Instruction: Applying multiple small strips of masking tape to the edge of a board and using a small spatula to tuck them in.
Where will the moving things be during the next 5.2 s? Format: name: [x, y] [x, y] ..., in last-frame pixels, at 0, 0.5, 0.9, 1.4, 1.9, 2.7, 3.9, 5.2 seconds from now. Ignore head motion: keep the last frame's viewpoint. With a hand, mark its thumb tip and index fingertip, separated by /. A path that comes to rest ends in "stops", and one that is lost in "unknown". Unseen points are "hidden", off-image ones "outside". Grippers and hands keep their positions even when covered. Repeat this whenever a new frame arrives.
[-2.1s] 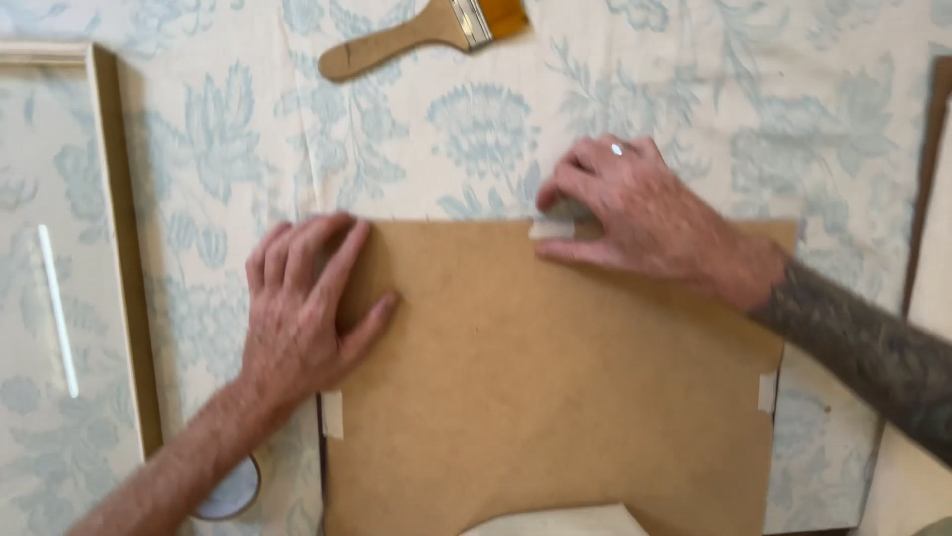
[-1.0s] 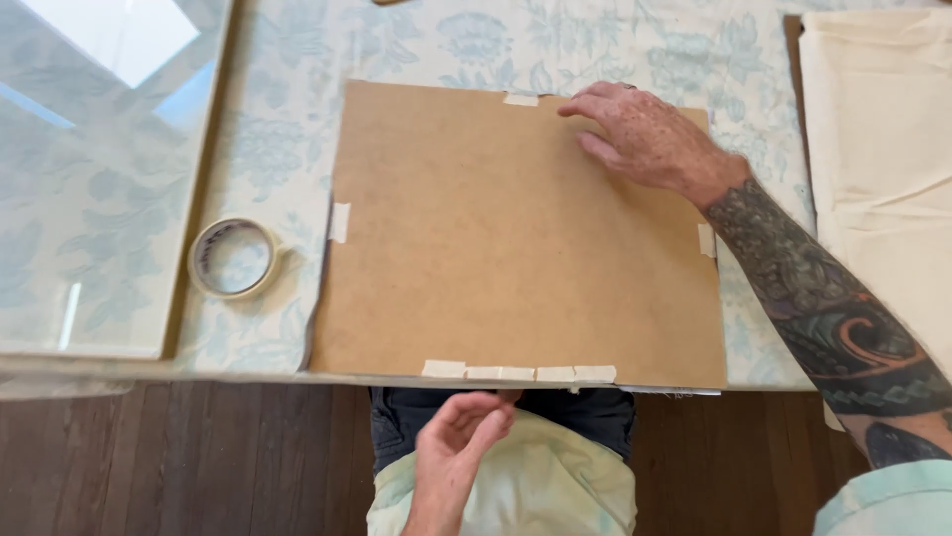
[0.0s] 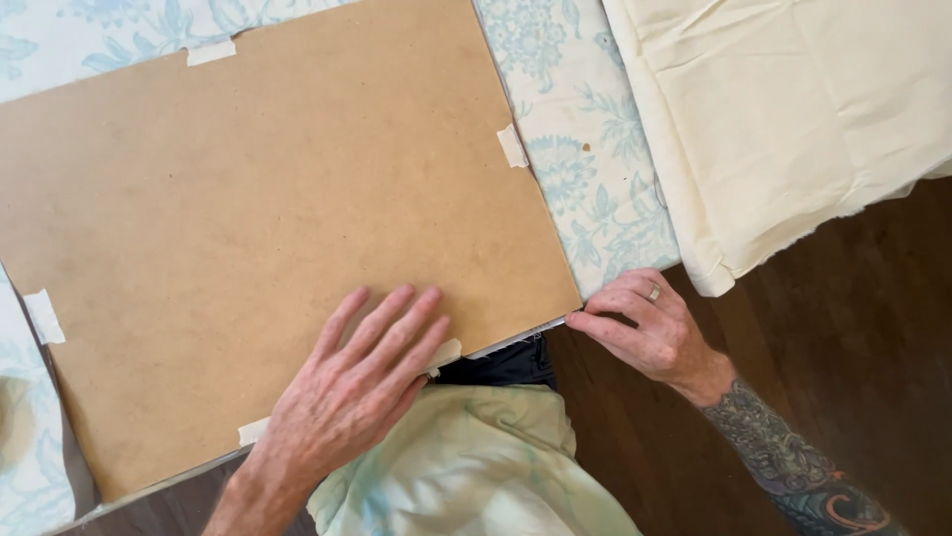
brown backing board: [283, 226] [283, 226] [289, 216] [274, 180] [280, 181] [268, 187] stops
masking tape roll: [9, 420] [9, 420] [9, 420] [9, 420] [9, 420] [9, 420] outside [112, 484]
left hand: [421, 374]/[442, 321] [434, 372]/[454, 321] [413, 363]/[453, 329] [411, 354]/[434, 312] [403, 338]/[434, 312] [481, 358]/[489, 271] [1, 453]/outside [133, 455]/[151, 430]
right hand: [585, 311]/[572, 313] [581, 308]/[584, 308] [586, 304]/[592, 299] [583, 280]/[583, 272] [590, 289]/[591, 289] [583, 278]/[561, 276] [269, 361]/[229, 323] [147, 451]/[133, 430]

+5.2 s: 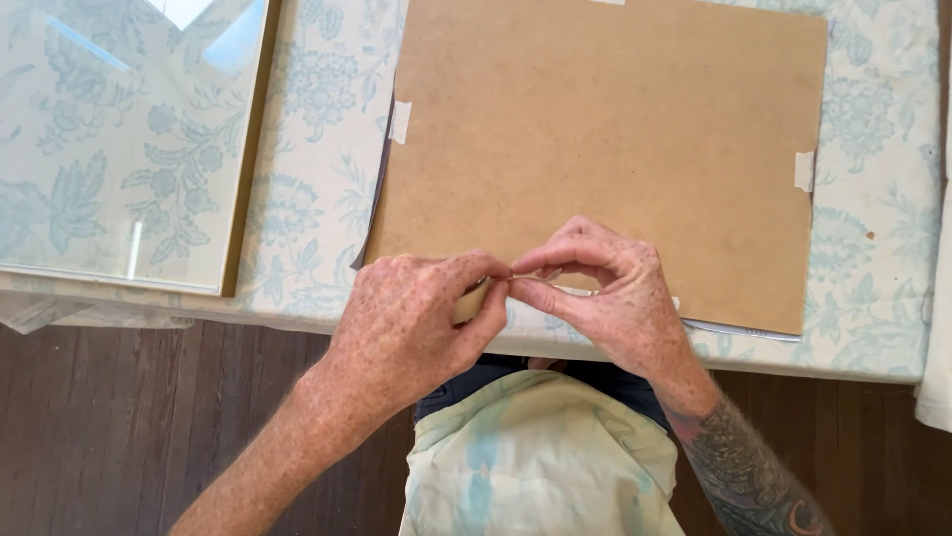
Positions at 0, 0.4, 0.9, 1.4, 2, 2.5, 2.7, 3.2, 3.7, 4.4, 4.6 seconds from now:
masking tape roll: [467, 302] [432, 311] [289, 285] [317, 232] [330, 239] stops
masking tape strip: hidden [489, 290] [490, 392] [671, 377] [705, 350] [697, 338] [694, 341] [692, 337] [691, 331] [697, 324] [696, 324]
left hand: [492, 289]/[500, 279] [473, 300]/[471, 304] [320, 249]/[323, 243] [339, 237]/[325, 192] [682, 335]/[682, 344] [691, 338]/[682, 332] [687, 339]/[681, 332] [684, 338]/[679, 328] [683, 334]/[673, 326] [687, 326]/[680, 328] [690, 324]/[678, 330]
right hand: [507, 292]/[514, 270] [482, 302]/[490, 286] [513, 394]/[486, 389] [648, 416]/[675, 366] [722, 362]/[713, 361] [713, 345]/[709, 341] [705, 353]/[706, 344] [698, 357]/[700, 342] [699, 347]/[702, 336] [709, 340]/[709, 326] [710, 339]/[711, 324]

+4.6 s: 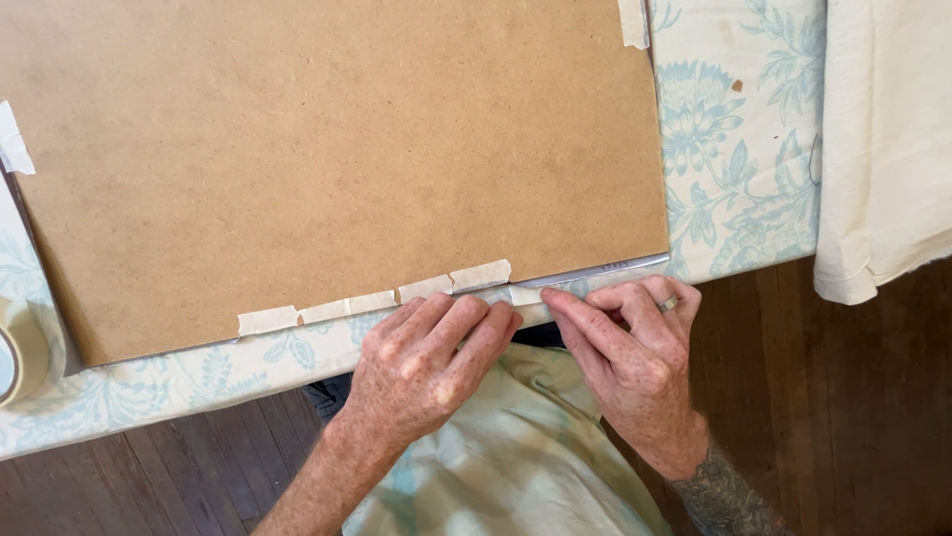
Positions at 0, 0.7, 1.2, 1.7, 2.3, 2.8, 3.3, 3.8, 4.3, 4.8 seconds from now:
masking tape strip: [528, 296] [532, 292] [533, 286] [543, 281] [536, 276] [541, 287] [540, 288] [550, 289] [558, 284] [558, 288]
left hand: [511, 310]/[502, 318] [527, 300]/[510, 279] [528, 286]/[513, 276] [523, 277]/[514, 265] [526, 269]/[515, 250] [511, 279]/[508, 275] [497, 278]/[506, 290] [500, 276]/[513, 286] [517, 271]/[524, 282] [497, 266]/[523, 280]
right hand: [557, 300]/[548, 289] [558, 296]/[548, 286] [557, 289]/[552, 281] [543, 278]/[556, 250] [545, 265]/[548, 254] [546, 282]/[551, 262] [553, 279]/[557, 274] [608, 290]/[630, 259] [659, 269]/[661, 259] [673, 263]/[673, 259]

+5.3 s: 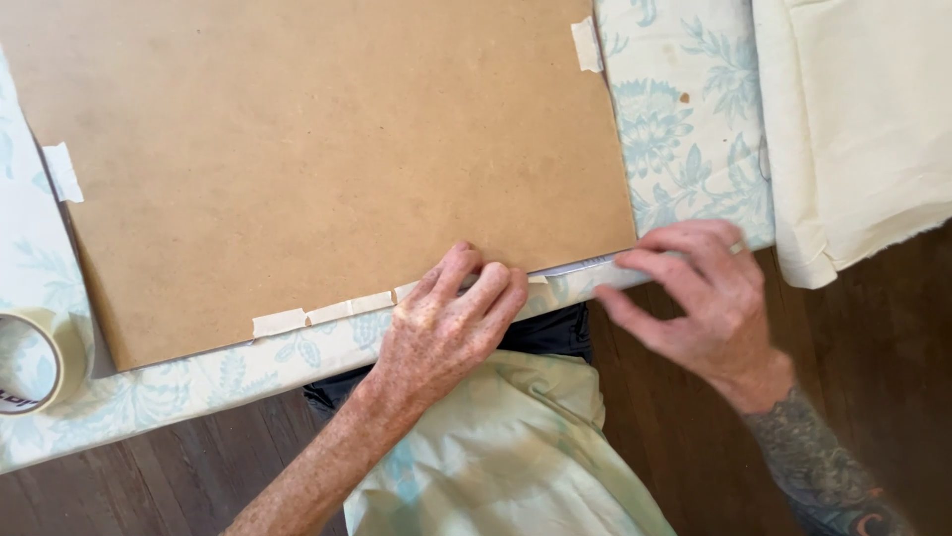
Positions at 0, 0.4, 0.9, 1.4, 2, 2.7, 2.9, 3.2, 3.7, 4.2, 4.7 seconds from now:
masking tape strip: [535, 280] [518, 277] [509, 280] [510, 274] [509, 269] stops
left hand: [490, 267]/[507, 276] [486, 266]/[497, 284] [493, 265]/[482, 291] [499, 268]/[486, 279] [493, 257]/[482, 264] [506, 261]/[477, 257] [493, 246]/[477, 253] [492, 232]/[483, 236] [496, 255]/[486, 243] [497, 251]/[478, 232] [506, 258]/[492, 214]
right hand: [596, 283]/[616, 256] [531, 266]/[541, 263] [535, 264]/[541, 262] [527, 270]/[543, 262] [527, 274]/[543, 247] [518, 267]/[547, 248] [516, 266]/[552, 244] [511, 260]/[537, 232] [514, 266]/[556, 241] [520, 262]/[555, 249] [518, 264]/[553, 256]

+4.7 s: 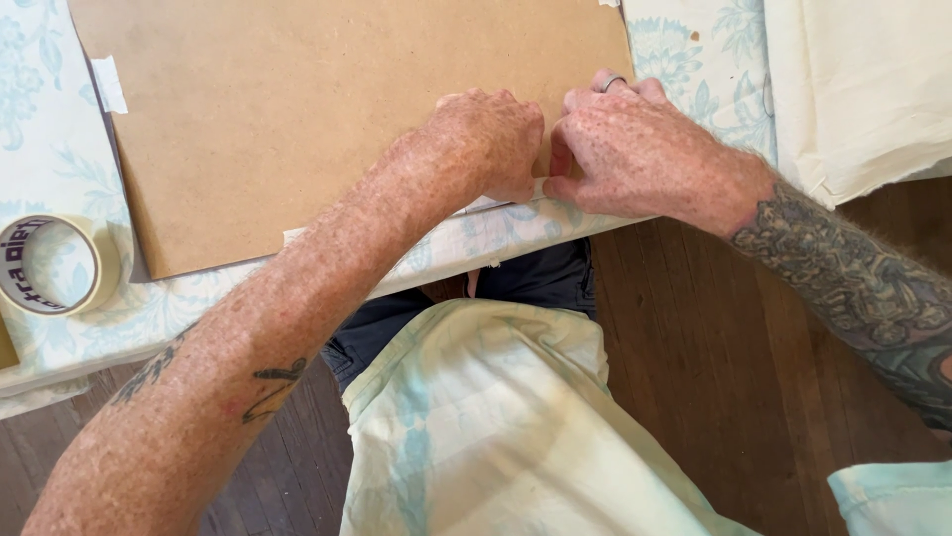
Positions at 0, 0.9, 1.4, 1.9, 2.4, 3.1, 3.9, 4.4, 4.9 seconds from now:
left hand: [530, 191]/[516, 153] [511, 197]/[509, 166] [514, 204]/[485, 192] [509, 194]/[488, 193] [498, 167]/[498, 170] [542, 269]/[513, 192] [560, 284]/[526, 186] [486, 258]/[475, 224] [531, 237]/[515, 183]
right hand: [544, 191]/[577, 187] [549, 195]/[574, 187] [555, 196]/[577, 172] [558, 182]/[582, 160] [573, 160]/[582, 144] [580, 192]/[547, 160] [598, 217]/[563, 169] [576, 201]/[567, 184] [558, 197]/[555, 200]

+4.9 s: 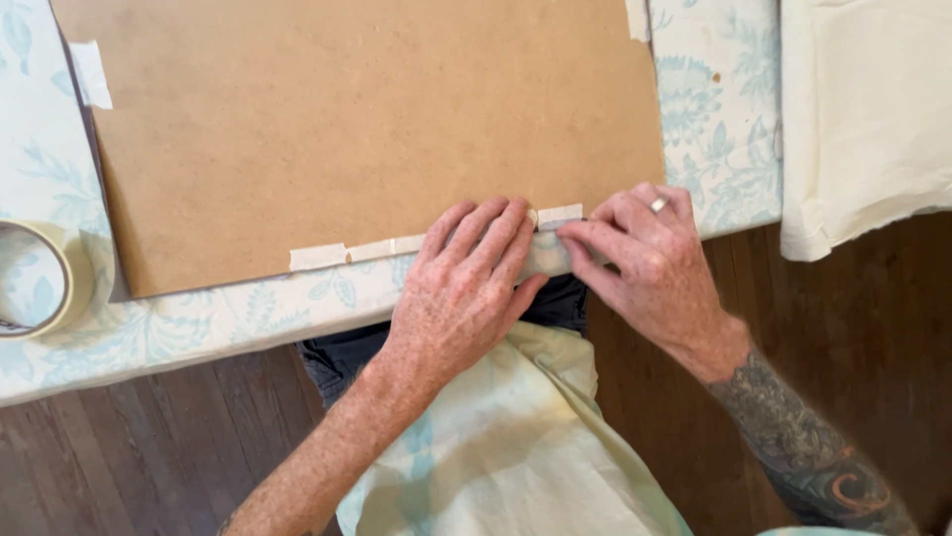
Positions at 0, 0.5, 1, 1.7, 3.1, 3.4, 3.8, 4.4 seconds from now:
masking tape roll: [33, 280] [33, 280] [33, 280] [3, 283] outside outside [16, 454] outside
masking tape strip: hidden hidden hidden hidden [163, 346] [185, 334] [188, 335] outside
left hand: [541, 266]/[529, 212] [540, 265]/[524, 211] [530, 273]/[524, 212] [114, 296]/[61, 251] [149, 381]/[146, 341] [163, 368]/[169, 349] [161, 363]/[161, 374] [30, 331]/[35, 316]
right hand: [569, 226]/[567, 231] [543, 230]/[549, 234] [598, 229]/[603, 219] [413, 258]/[402, 232] [184, 341]/[159, 302] [165, 363]/[144, 331] [190, 357]/[172, 338] outside

